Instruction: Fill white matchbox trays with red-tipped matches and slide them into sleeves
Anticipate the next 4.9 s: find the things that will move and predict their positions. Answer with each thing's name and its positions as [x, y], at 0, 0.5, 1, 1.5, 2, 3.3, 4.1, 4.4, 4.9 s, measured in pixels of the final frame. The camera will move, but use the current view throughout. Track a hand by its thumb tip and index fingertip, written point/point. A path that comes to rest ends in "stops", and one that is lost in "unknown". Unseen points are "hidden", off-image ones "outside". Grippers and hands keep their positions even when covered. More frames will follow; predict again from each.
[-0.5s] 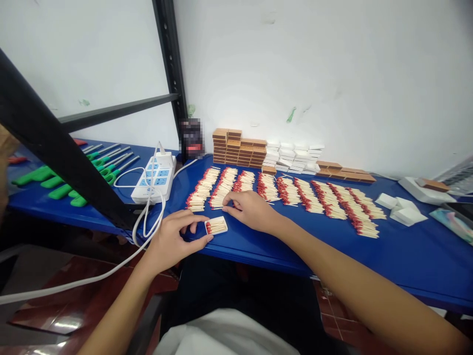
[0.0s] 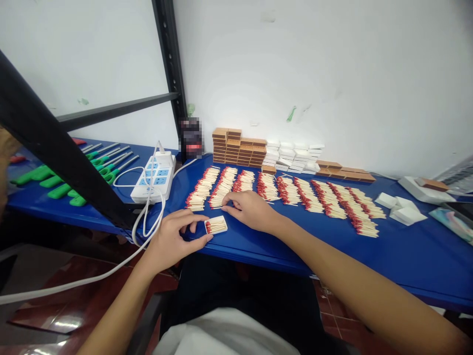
red-tipped match: [217, 207] [217, 207] [218, 208] [218, 211] [213, 219] hidden hidden hidden hidden
red-tipped match: hidden hidden hidden hidden hidden [218, 211] [219, 212] [218, 211] [214, 220]
right hand: [225, 208]/[224, 209] [224, 208]/[223, 210] [225, 208]/[225, 210] [223, 210]/[225, 211] [221, 220]/[221, 222] [223, 211]/[225, 211] [224, 213]/[227, 214] [223, 211]/[226, 212] [220, 223]/[222, 225]

